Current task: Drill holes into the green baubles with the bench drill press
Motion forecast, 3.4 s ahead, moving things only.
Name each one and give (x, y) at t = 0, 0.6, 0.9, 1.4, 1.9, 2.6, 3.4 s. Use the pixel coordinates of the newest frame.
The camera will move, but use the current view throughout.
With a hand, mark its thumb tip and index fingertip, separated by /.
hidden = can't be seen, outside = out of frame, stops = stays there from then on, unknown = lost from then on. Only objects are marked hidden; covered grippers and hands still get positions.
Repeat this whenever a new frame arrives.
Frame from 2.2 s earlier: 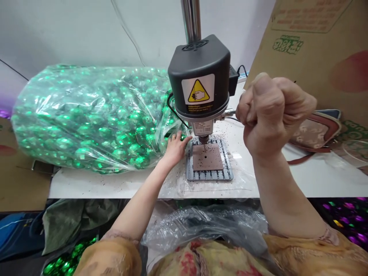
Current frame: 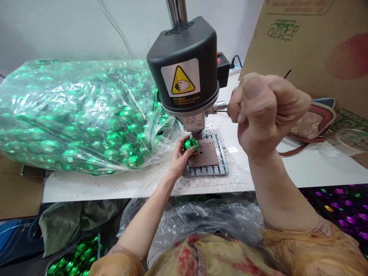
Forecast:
shiny green bauble: (191, 145) (198, 148) (200, 149) (201, 149) (201, 150) (215, 205) hidden
metal drill press feed lever: (226, 108) (226, 108) (226, 108) (224, 112) (226, 115) (217, 107) (219, 104)
left hand: (194, 146)/(189, 136) (203, 154)/(196, 140) (207, 156)/(200, 141) (207, 156)/(200, 142) (207, 156)/(200, 142) (223, 212)/(217, 196) unknown
right hand: (252, 77)/(253, 120) (252, 79)/(253, 119) (247, 81)/(252, 120) (242, 113)/(250, 137) (234, 129)/(253, 146) unknown

